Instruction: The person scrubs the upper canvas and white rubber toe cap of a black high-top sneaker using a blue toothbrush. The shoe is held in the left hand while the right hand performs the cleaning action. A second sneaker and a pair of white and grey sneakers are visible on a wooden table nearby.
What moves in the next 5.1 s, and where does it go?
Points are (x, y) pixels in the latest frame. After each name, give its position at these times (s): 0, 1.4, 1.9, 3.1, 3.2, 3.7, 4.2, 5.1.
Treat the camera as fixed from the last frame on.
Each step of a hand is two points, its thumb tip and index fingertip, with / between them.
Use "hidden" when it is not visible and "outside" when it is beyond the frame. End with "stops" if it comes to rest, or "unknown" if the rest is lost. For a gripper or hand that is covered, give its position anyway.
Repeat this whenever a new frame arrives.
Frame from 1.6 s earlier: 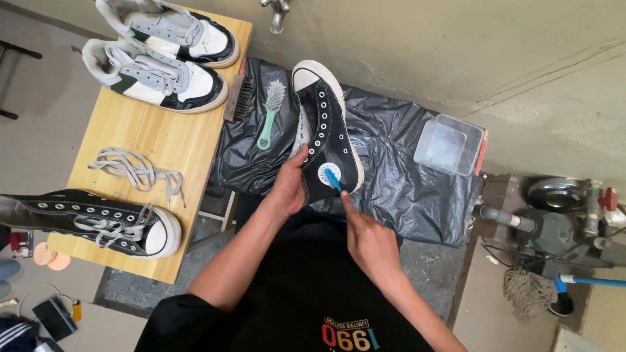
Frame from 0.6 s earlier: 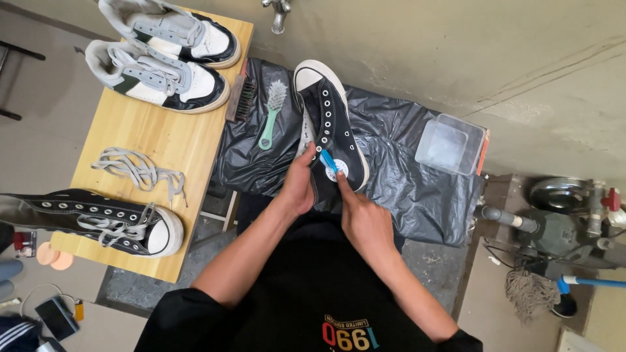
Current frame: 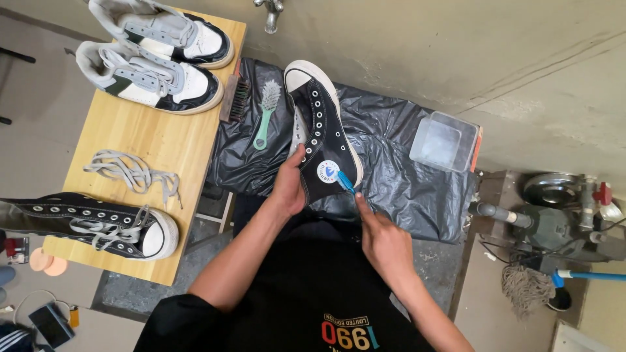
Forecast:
unlaced black high-top sneaker: (322, 131) (322, 128) (323, 126) (333, 119) stops
blue toothbrush: (355, 193) (352, 179) (342, 117) (369, 165) (369, 164) (356, 119) (360, 130) (357, 111)
left hand: (303, 139)/(324, 147) (303, 135)/(320, 142) (322, 139)/(328, 144) (347, 120)/(343, 118) (348, 120)/(345, 118) (347, 117)/(343, 117) (344, 121)/(342, 121) (345, 122)/(342, 120)
right hand: (366, 224)/(355, 198) (365, 209)/(353, 184) (361, 143)/(345, 121) (381, 195)/(370, 170) (383, 193)/(371, 167) (371, 146)/(357, 123) (376, 155)/(362, 133) (371, 137)/(357, 114)

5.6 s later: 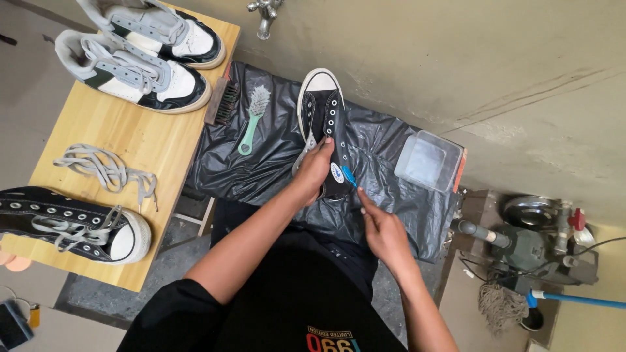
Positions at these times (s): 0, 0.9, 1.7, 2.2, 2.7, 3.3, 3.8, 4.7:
blue toothbrush: (357, 187) (358, 181) (356, 177) (350, 121) (356, 164) (357, 160) (342, 115) (344, 135)
right hand: (364, 216)/(354, 190) (367, 208)/(355, 185) (367, 206)/(357, 182) (363, 148)/(351, 124) (368, 190)/(357, 167) (364, 190)/(357, 164) (355, 140)/(342, 116) (356, 160)/(344, 139)

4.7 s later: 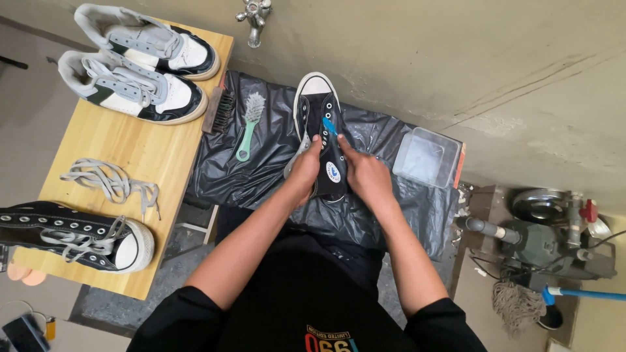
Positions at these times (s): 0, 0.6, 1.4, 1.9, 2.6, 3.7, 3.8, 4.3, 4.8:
unlaced black high-top sneaker: (321, 135) (320, 134) (312, 149) (296, 157) (292, 162) (292, 156) stops
blue toothbrush: (337, 136) (342, 122) (364, 162) (349, 163) (351, 167) (294, 186) (321, 175) (293, 181) (344, 154)
left hand: (327, 133)/(325, 145) (325, 132)/(325, 145) (318, 162)/(327, 155) (280, 156)/(283, 152) (271, 176)/(247, 149) (251, 160)/(253, 176) (251, 159)/(252, 176) (252, 159)/(253, 175) (252, 164)/(254, 180)
right hand: (352, 160)/(338, 140) (355, 148)/(343, 125) (367, 179)/(364, 161) (352, 168)/(348, 167) (353, 172)/(349, 172) (304, 201)/(290, 177) (327, 192)/(319, 164) (304, 201)/(291, 175) (348, 171)/(345, 147)

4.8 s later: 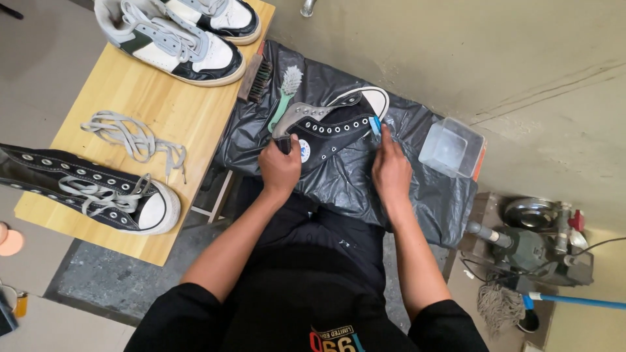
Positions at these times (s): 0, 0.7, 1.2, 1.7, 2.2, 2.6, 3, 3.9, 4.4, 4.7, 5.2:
blue toothbrush: (380, 133) (374, 134) (336, 159) (331, 155) (359, 143) (347, 153) (332, 158) (333, 164) (321, 165) (371, 135) (328, 158)
right hand: (382, 149)/(382, 126) (378, 149)/(375, 126) (341, 170)/(332, 146) (338, 174)/(331, 148) (363, 162)/(359, 136) (351, 167)/(345, 141) (339, 180)/(332, 152) (337, 175)/(330, 155) (328, 184)/(318, 162) (375, 156)/(371, 131) (338, 173)/(326, 152)

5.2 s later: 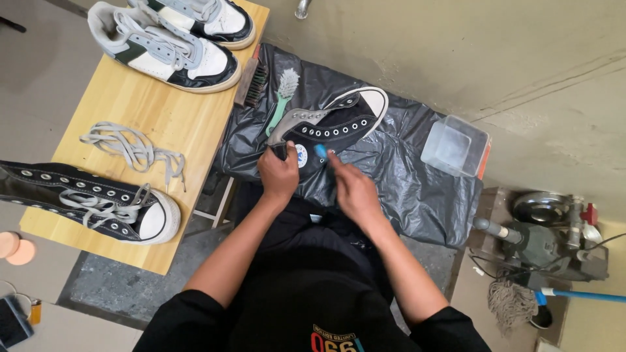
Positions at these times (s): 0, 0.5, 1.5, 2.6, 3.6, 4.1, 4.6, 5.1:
unlaced black high-top sneaker: (326, 130) (325, 131) (326, 132) (325, 131) (326, 135) (323, 133) (355, 127) (362, 132)
blue toothbrush: (328, 160) (314, 162) (349, 145) (312, 167) (374, 139) (388, 92) (409, 179) (359, 199)
left hand: (285, 137)/(286, 154) (286, 138)/(286, 153) (287, 139)/(287, 152) (284, 138)/(285, 149) (296, 142)/(276, 135) (301, 183)/(283, 156) (317, 91)/(335, 59) (366, 83)/(391, 79)
right hand: (338, 176)/(325, 154) (323, 188)/(311, 160) (356, 163)/(348, 138) (320, 192)/(310, 163) (365, 144)/(380, 120) (374, 93)/(378, 99) (393, 182)/(391, 179) (352, 205)/(350, 198)

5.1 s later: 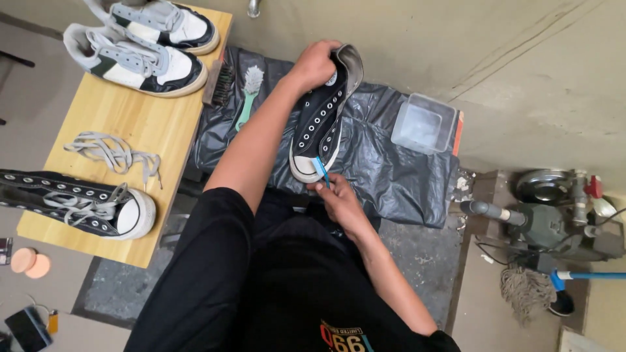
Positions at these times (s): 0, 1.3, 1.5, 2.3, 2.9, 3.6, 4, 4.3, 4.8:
blue toothbrush: (326, 178) (345, 166) (314, 160) (443, 129) (431, 128) (320, 160) (323, 173) (313, 162) (309, 160)
left hand: (322, 65)/(347, 59) (325, 180)/(289, 139) (323, 179)/(289, 140) (326, 183)/(301, 141) (328, 180)/(296, 142) (326, 180)/(290, 142) stops
right hand: (318, 184)/(318, 178) (362, 173)/(341, 164) (332, 168)/(314, 159) (451, 147)/(442, 131) (442, 140)/(428, 132) (334, 173)/(314, 160) (339, 183)/(319, 173) (328, 175)/(308, 161) (326, 172)/(305, 160)

